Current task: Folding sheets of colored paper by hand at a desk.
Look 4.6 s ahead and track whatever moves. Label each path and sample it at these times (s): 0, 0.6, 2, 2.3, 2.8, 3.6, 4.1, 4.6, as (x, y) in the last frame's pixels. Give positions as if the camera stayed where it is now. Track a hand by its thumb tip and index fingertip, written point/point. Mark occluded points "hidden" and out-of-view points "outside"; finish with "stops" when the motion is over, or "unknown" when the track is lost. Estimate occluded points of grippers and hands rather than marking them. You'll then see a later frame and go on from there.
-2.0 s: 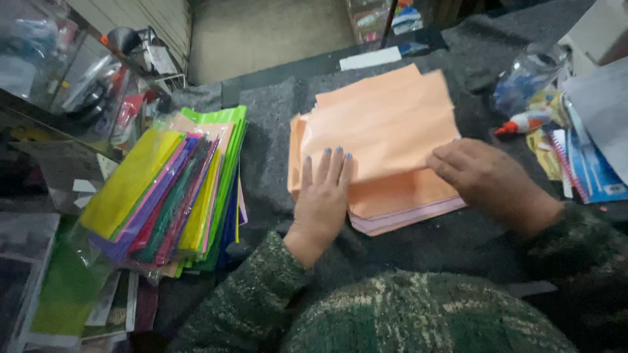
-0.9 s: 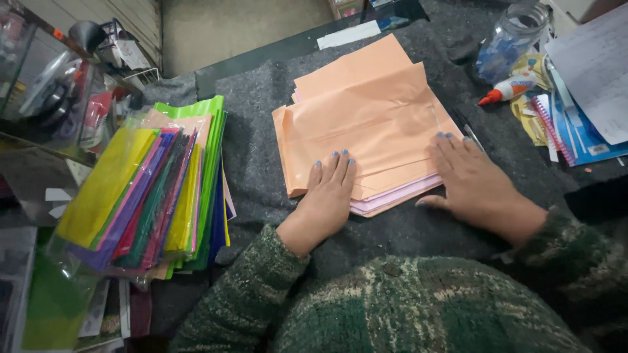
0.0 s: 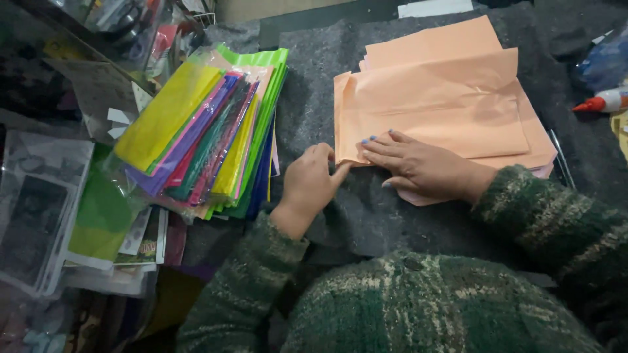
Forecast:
left hand: (347, 165)/(331, 159) (347, 164)/(340, 164) (345, 162)/(341, 160) (344, 160)/(339, 164) (337, 164)/(339, 162) (340, 162)/(343, 160) (340, 162)/(344, 158) (341, 162)/(352, 149)
right hand: (388, 186)/(361, 156) (382, 195)/(355, 162) (375, 190)/(351, 161) (374, 190)/(350, 157) (375, 190)/(352, 162) (372, 203)/(351, 158) (376, 195)/(354, 171) (372, 201)/(347, 169)

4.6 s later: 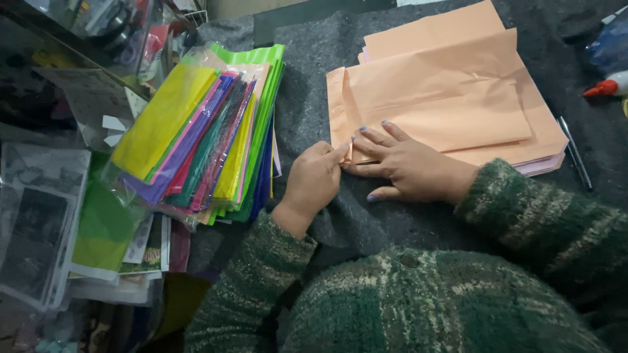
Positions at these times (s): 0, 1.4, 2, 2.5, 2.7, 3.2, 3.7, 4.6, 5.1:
left hand: (338, 161)/(349, 146) (349, 178)/(343, 177) (380, 115)/(355, 77) (383, 106)/(349, 72) (367, 95)/(355, 75) (348, 121)/(342, 99) (352, 127)/(336, 100) (383, 147)/(349, 99) (402, 109)/(370, 67)
right hand: (371, 199)/(344, 167) (371, 189)/(350, 160) (373, 190)/(346, 160) (373, 187)/(346, 161) (374, 182)/(351, 159) (379, 160)/(361, 151) (374, 160)/(357, 145) (401, 177)/(408, 127) (407, 174)/(415, 120)

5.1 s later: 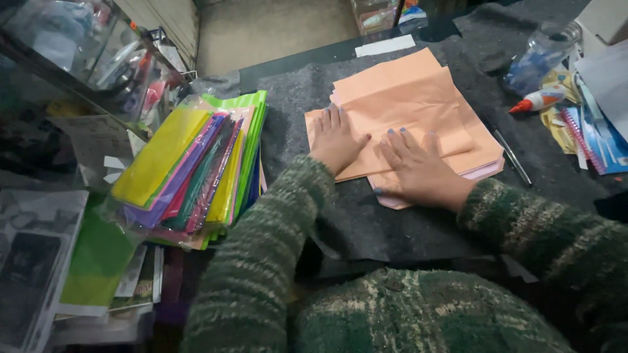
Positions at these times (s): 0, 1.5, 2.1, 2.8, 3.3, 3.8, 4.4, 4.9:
left hand: (370, 137)/(339, 105) (381, 137)/(352, 104) (350, 130)/(348, 102) (373, 131)/(342, 103) (358, 130)/(341, 103) (372, 128)/(343, 100) (418, 190)/(393, 147) (391, 213)/(369, 171)
right hand: (381, 191)/(382, 145) (395, 123)/(408, 85) (350, 134)/(353, 117) (401, 114)/(421, 83) (363, 193)/(364, 138) (432, 190)/(436, 139) (441, 187)/(448, 140) (441, 189)/(448, 138)

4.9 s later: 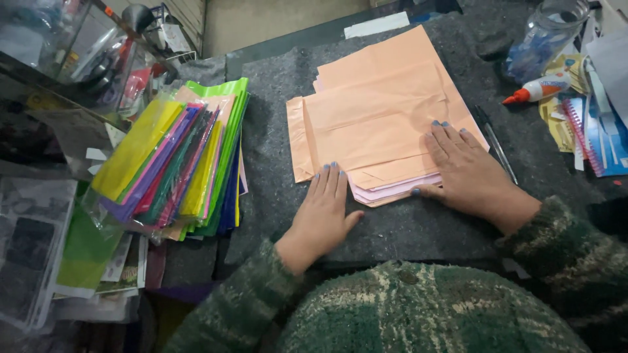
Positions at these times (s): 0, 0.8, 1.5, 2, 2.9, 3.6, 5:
folded peach paper bag: (373, 121) (379, 115) (388, 81) (391, 101) (380, 105) (388, 106) (380, 109)
left hand: (362, 215)/(340, 170) (309, 163)/(314, 143) (347, 149)/(357, 137) (361, 137)/(352, 110) (387, 131)/(349, 91) (368, 87)/(336, 56) (358, 187)/(328, 146)
right hand: (419, 190)/(430, 135) (452, 151)/(476, 96) (494, 126)/(499, 86) (431, 142)/(443, 95) (394, 146)/(423, 97) (397, 147)/(425, 99) (392, 155)/(420, 102)

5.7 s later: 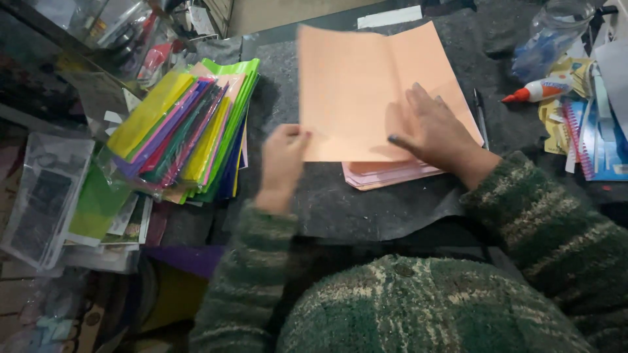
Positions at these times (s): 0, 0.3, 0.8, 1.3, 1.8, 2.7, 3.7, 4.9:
folded peach paper bag: (353, 98) (286, 104) (272, 121) (324, 108) (343, 166) (307, 52) stops
stack of pink and peach paper bags: (417, 108) (417, 108) (391, 95) (435, 37) (345, 94) (327, 106) stops
peach paper bag with angled corners: (420, 78) (420, 78) (399, 91) (389, 90) (377, 88) (372, 103) (354, 99) (349, 99)
left hand: (308, 133)/(303, 132) (252, 145)/(250, 144) (233, 159)/(231, 155) (278, 141)/(278, 139) (325, 137)/(326, 130) (336, 173)/(336, 150) (286, 118)/(288, 114) (271, 117)/(281, 105)
right hand: (392, 138)/(411, 89) (381, 192)/(373, 130) (391, 171)/(380, 158) (492, 58)/(496, 77) (361, 167)/(351, 151) (422, 156)/(434, 129) (436, 43)/(442, 36) (418, 90)/(426, 74)

